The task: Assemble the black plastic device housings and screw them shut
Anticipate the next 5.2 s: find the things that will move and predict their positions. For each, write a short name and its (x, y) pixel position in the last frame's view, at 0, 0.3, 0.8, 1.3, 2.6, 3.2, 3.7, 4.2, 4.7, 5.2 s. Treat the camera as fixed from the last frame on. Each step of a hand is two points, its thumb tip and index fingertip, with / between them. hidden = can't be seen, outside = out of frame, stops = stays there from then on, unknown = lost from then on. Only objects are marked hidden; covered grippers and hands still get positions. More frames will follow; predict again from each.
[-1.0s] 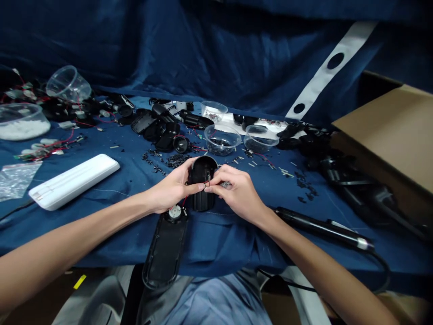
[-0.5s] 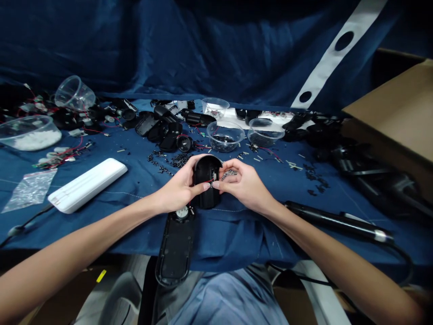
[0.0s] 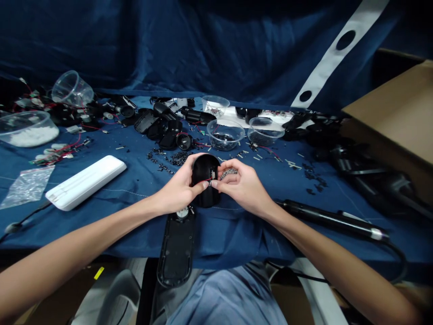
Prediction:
black housing shell with rounded head: (206, 180) (207, 179) (203, 178) (200, 173) (204, 169) (207, 171) (208, 173) stops
long black housing half with motor and wires: (177, 246) (177, 246) (177, 246) (184, 241) (208, 232) (207, 233) (208, 234) (207, 233) (207, 233) (210, 235)
left hand: (213, 185)/(210, 158) (216, 190)/(212, 155) (216, 180)/(208, 154) (209, 165)/(204, 157) (210, 191)/(206, 145) (212, 187)/(212, 147) (211, 186)/(213, 150) (211, 190)/(213, 151) stops
right hand: (210, 187)/(218, 171) (210, 187)/(219, 171) (219, 179)/(221, 174) (188, 214)/(181, 201) (212, 182)/(209, 193) (212, 182)/(210, 195) (213, 186)/(211, 195) (210, 184)/(212, 197) (211, 186)/(214, 198) (213, 191)/(214, 201)

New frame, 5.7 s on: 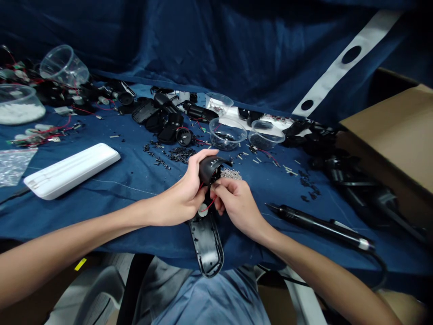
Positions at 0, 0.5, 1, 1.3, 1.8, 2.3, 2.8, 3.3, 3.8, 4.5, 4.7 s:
black housing shell with rounded head: (210, 173) (211, 174) (210, 171) (208, 173) (196, 163) (198, 190) (196, 223) (215, 254) (292, 324) (259, 303) (253, 282)
long black housing half with motor and wires: (206, 237) (210, 235) (211, 235) (202, 239) (226, 210) (229, 214) (209, 247) (213, 296) outside outside outside
black corded electric screwdriver: (320, 227) (320, 227) (320, 227) (320, 227) (320, 227) (320, 227) (320, 227) (328, 228) (324, 248) outside outside
left hand: (208, 192)/(216, 152) (207, 197)/(218, 155) (207, 190)/(218, 151) (211, 186)/(215, 153) (208, 171)/(202, 142) (203, 192)/(197, 167) (226, 247)/(215, 195) (244, 250)/(233, 241) (329, 321)/(312, 243) (312, 303)/(291, 291) (307, 278)/(288, 259)
right hand: (212, 187)/(212, 199) (208, 186)/(209, 197) (210, 178)/(207, 195) (220, 196)/(226, 214) (220, 210)/(231, 210) (226, 229)/(238, 211) (186, 255)/(189, 222) (320, 230)/(322, 217) (311, 314)/(289, 315) outside outside

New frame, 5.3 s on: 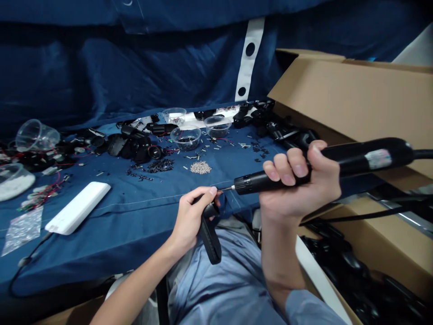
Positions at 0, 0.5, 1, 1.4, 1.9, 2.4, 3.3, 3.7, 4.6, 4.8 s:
black housing shell with rounded head: (208, 229) (208, 229) (212, 231) (212, 232) (213, 230) (207, 230) (218, 234) (213, 232) (205, 222) (205, 220)
long black housing half with motor and wires: (213, 235) (212, 234) (217, 237) (218, 237) (218, 235) (213, 234) (226, 245) (218, 240) (210, 230) (209, 227)
black corded electric screwdriver: (321, 166) (329, 167) (327, 168) (329, 174) (337, 180) (341, 177) (357, 181) (307, 138) (315, 162) (316, 165)
left hand: (218, 188)/(222, 198) (219, 186)/(222, 193) (218, 184)/(221, 192) (216, 184)/(217, 191) (208, 182)/(212, 182) (214, 192)/(209, 192) (227, 196)/(225, 204) (224, 190)/(225, 200) (218, 184)/(220, 187) (216, 185)/(216, 189)
right hand: (314, 148)/(316, 152) (311, 150)/(318, 153) (305, 151)/(312, 155) (302, 158)/(311, 161) (315, 160)/(326, 165) (299, 169)/(318, 166) (321, 174)/(335, 171) (295, 131)/(301, 134) (296, 154)/(308, 146) (297, 156)/(310, 147)

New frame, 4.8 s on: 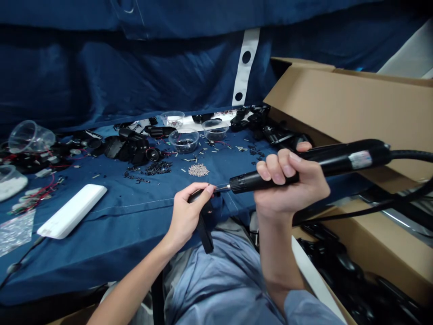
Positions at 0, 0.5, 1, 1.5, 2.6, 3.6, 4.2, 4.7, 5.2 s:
black housing shell with rounded head: (203, 222) (201, 204) (201, 205) (203, 211) (199, 235) (184, 185) (193, 180) (185, 180) (188, 185)
long black housing half with motor and wires: (208, 229) (205, 232) hidden hidden (209, 244) hidden (190, 176) (177, 176) (178, 181)
black corded electric screwdriver: (309, 167) (322, 170) (328, 171) (346, 182) hidden (359, 173) (336, 150) (300, 153) (323, 175)
left hand: (214, 187)/(215, 191) (219, 194)/(220, 197) (217, 196)/(221, 197) (216, 204)/(224, 200) (189, 176)/(189, 214) (199, 180)/(195, 179) (195, 186)/(181, 182) (203, 184)/(200, 178) (212, 186)/(207, 180)
right hand: (292, 159)/(304, 151) (300, 160)/(313, 154) (300, 163)/(314, 156) (312, 172)/(330, 166) unknown

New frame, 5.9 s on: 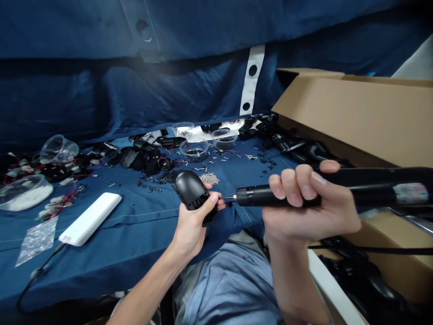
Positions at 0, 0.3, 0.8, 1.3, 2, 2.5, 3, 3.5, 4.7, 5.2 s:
black housing shell with rounded head: (196, 194) (195, 195) (197, 196) (198, 194) (202, 193) (206, 196) (197, 191) (191, 189) (199, 194) (207, 200)
long black housing half with motor and wires: (187, 191) (188, 194) (189, 195) (190, 193) (191, 188) (196, 190) (187, 186) (180, 186) (196, 210) (201, 215)
black corded electric screwdriver: (333, 190) (336, 195) (347, 200) (346, 200) (347, 204) (317, 234) (312, 233) (330, 239) (352, 228) (359, 229)
left hand: (222, 195)/(210, 187) (218, 194)/(209, 185) (218, 194)/(210, 185) (222, 196)/(213, 188) (230, 202)/(222, 190) (234, 211)/(227, 198) (223, 204)/(217, 193) (223, 200)/(216, 189) (225, 206)/(221, 198) unknown
right hand: (309, 180)/(327, 173) (310, 183)/(331, 178) (314, 185)/(335, 181) (308, 186)/(328, 182) (286, 190)/(312, 186) (248, 217)/(272, 218) (250, 206)/(270, 217) (347, 247)/(375, 261) (308, 213)/(340, 211) (308, 211)/(343, 210)

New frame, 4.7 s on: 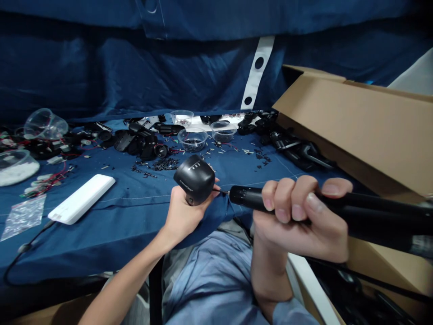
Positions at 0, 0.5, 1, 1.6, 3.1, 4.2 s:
black housing shell with rounded head: (196, 181) (203, 187) (209, 193) (210, 187) (215, 189) (147, 168)
long black housing half with motor and wires: (191, 196) (196, 201) (200, 206) (201, 199) (208, 191) (137, 169)
black corded electric screwdriver: (335, 212) (340, 213) (349, 212) (349, 203) (345, 221) (211, 127)
right hand: (298, 200)/(326, 198) (299, 198)/(329, 197) (292, 193)/(323, 192) (298, 183)/(322, 182) (314, 214)/(331, 218) (198, 129)/(203, 127)

